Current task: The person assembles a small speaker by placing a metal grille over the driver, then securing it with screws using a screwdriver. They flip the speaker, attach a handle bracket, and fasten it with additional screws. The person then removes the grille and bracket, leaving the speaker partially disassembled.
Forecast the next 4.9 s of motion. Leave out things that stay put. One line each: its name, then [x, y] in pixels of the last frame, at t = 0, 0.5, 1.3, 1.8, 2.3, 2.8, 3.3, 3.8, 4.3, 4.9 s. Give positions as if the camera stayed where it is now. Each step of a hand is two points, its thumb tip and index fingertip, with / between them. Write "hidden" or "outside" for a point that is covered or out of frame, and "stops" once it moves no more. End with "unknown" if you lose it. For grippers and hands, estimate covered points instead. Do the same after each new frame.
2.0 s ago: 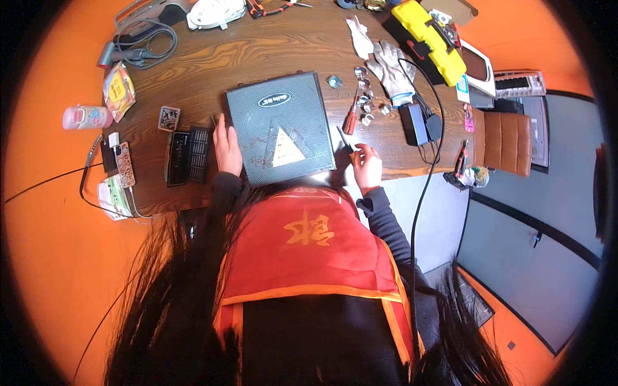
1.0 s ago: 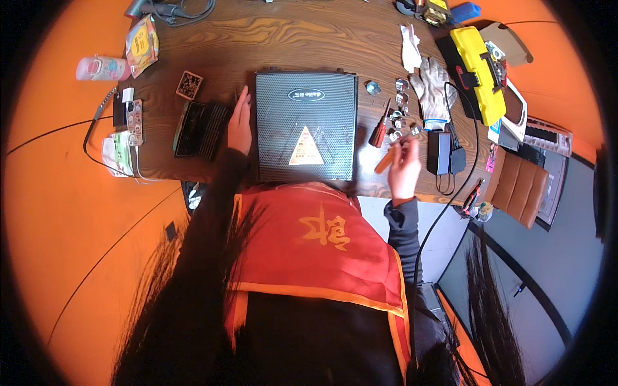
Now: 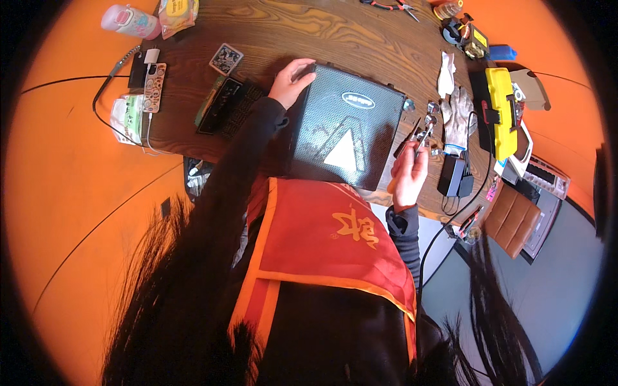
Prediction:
metal speaker grille with triangle sticker: [347, 128] [347, 128] [363, 145] [395, 100] [392, 66] [379, 112] [349, 130] stops
yellow-handled screwdriver: [410, 162] [381, 187] [420, 203] [473, 134] [458, 109] [461, 142] [389, 196] [383, 186] stops
left hand: [314, 75]/[314, 62] [303, 161]/[297, 133] [324, 179]/[329, 155] [345, 67]/[332, 58] [328, 54]/[324, 43] [310, 84]/[314, 78] [293, 122]/[310, 113] [311, 66]/[312, 55] [313, 66]/[321, 56] [359, 88]/[358, 75]
right hand: [406, 150]/[406, 145] [369, 194]/[378, 183] [401, 192]/[414, 184] [455, 122]/[459, 115] [464, 89]/[468, 85] [443, 133]/[450, 119] [375, 189]/[390, 173] [363, 184]/[383, 166] stops

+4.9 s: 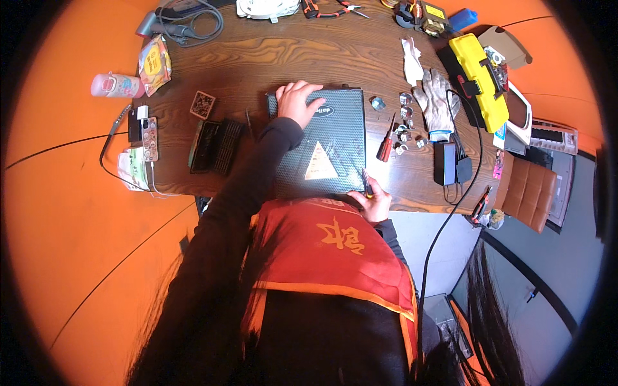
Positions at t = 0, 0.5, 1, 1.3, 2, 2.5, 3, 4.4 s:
yellow-handled screwdriver: [368, 188] [383, 190] [392, 118] [386, 90] [409, 136] [403, 175] [349, 227] [317, 217]
left hand: [323, 101]/[320, 89] [313, 119]/[305, 100] [344, 118]/[344, 90] [345, 119]/[344, 92] [285, 138]/[267, 114] [291, 156]/[269, 124] [292, 107]/[288, 83] [285, 113]/[276, 88]
right hand: [348, 194]/[364, 172] [378, 189]/[379, 179] [392, 113]/[400, 109] [376, 91]/[385, 84] [402, 135]/[411, 130] [394, 172]/[404, 164] [337, 224]/[343, 216] [316, 221]/[318, 208]

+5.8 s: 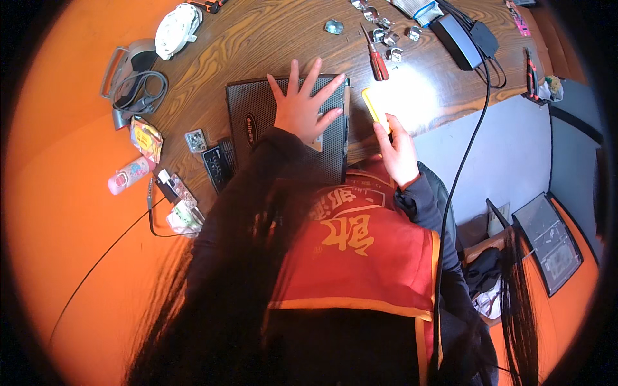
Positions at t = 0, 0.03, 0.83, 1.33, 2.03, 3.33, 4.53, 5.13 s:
metal speaker grille with triangle sticker: [288, 130] [288, 131] [291, 129] [297, 128] [292, 127] [292, 124] [292, 119] [289, 116]
yellow-handled screwdriver: [380, 118] [379, 117] [386, 106] [395, 106] [381, 102] [384, 161] [368, 197] [381, 115]
left hand: [337, 109]/[340, 77] [338, 110]/[341, 78] [329, 93]/[323, 63] [277, 86]/[260, 66] [346, 106]/[346, 79] [308, 141]/[305, 116] [334, 119]/[326, 92] [310, 88]/[300, 59]
right hand: [378, 126]/[380, 118] [377, 126]/[379, 118] [390, 117]/[392, 91] [408, 109]/[403, 95] [395, 98]/[390, 93] [399, 143]/[399, 142] [401, 162]/[396, 175] [392, 115]/[395, 100]

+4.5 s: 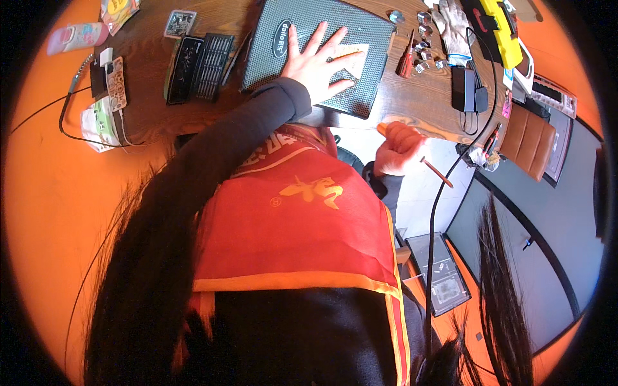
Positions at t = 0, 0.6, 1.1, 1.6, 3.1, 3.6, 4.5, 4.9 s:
black speaker cabinet: [319, 58] [320, 53] [325, 47] stops
metal speaker grille with triangle sticker: [319, 55] [322, 50] [326, 44] stops
yellow-handled screwdriver: [413, 154] [388, 101] [379, 87] stops
red-handled screwdriver: [408, 60] [408, 60] [403, 56] [394, 135] [390, 115] [426, 134] [412, 124] [406, 131]
left hand: [348, 80]/[361, 54] [347, 42]/[361, 16] [343, 34]/[350, 6] [372, 17]/outside [358, 101]/[385, 76] [373, 81]/[391, 63] [396, 70]/[412, 47] [326, 39]/[326, 13]
right hand: [426, 142]/[402, 152] [382, 107]/[391, 96] [388, 64]/[402, 60] [389, 142]/[382, 138] [385, 123]/[381, 118] [426, 143]/[422, 134] [412, 135]/[412, 124] [405, 137]/[407, 127]

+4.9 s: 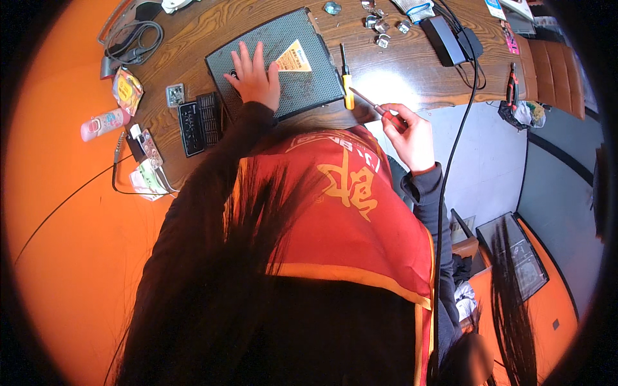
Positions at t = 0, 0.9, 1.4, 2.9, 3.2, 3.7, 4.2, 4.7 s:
black speaker cabinet: [274, 70] [274, 70] [274, 70] [274, 70] [274, 70] [281, 75] [287, 67] [265, 35]
red-handled screwdriver: [384, 113] [356, 99] hidden [374, 79] stops
left hand: [277, 64]/[265, 43] [337, 106]/[337, 72] [342, 108]/[342, 73] [265, 69]/[242, 48] [278, 73]/[249, 50] unknown
right hand: [386, 120]/[384, 109] [361, 100]/[359, 94] [339, 85]/[343, 79] [287, 62]/[288, 26] [283, 68]/[281, 33] [297, 98]/[282, 71] [371, 75]/[363, 79] [339, 2]/outside

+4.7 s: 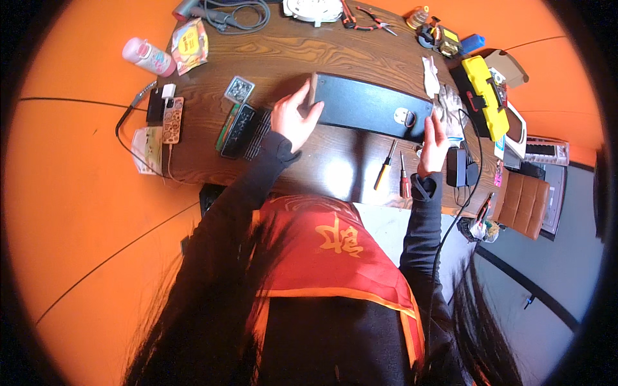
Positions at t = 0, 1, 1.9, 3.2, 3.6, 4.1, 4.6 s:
black speaker cabinet: [371, 108] [362, 111] [383, 143] [385, 137] stops
metal speaker grille with triangle sticker: [346, 119] [339, 93] hidden hidden hidden hidden hidden
left hand: [321, 105]/[307, 81] [353, 142]/[345, 103] [378, 161]/[386, 126] [383, 166]/[396, 132] [384, 167]/[396, 133] [387, 167]/[398, 133] [380, 158]/[391, 131]
right hand: [426, 119]/[432, 110] [419, 81]/[415, 75] [415, 162]/[417, 154] [403, 155]/[404, 154] [396, 152]/[395, 151] [409, 154]/[412, 153] [420, 151]/[422, 153]

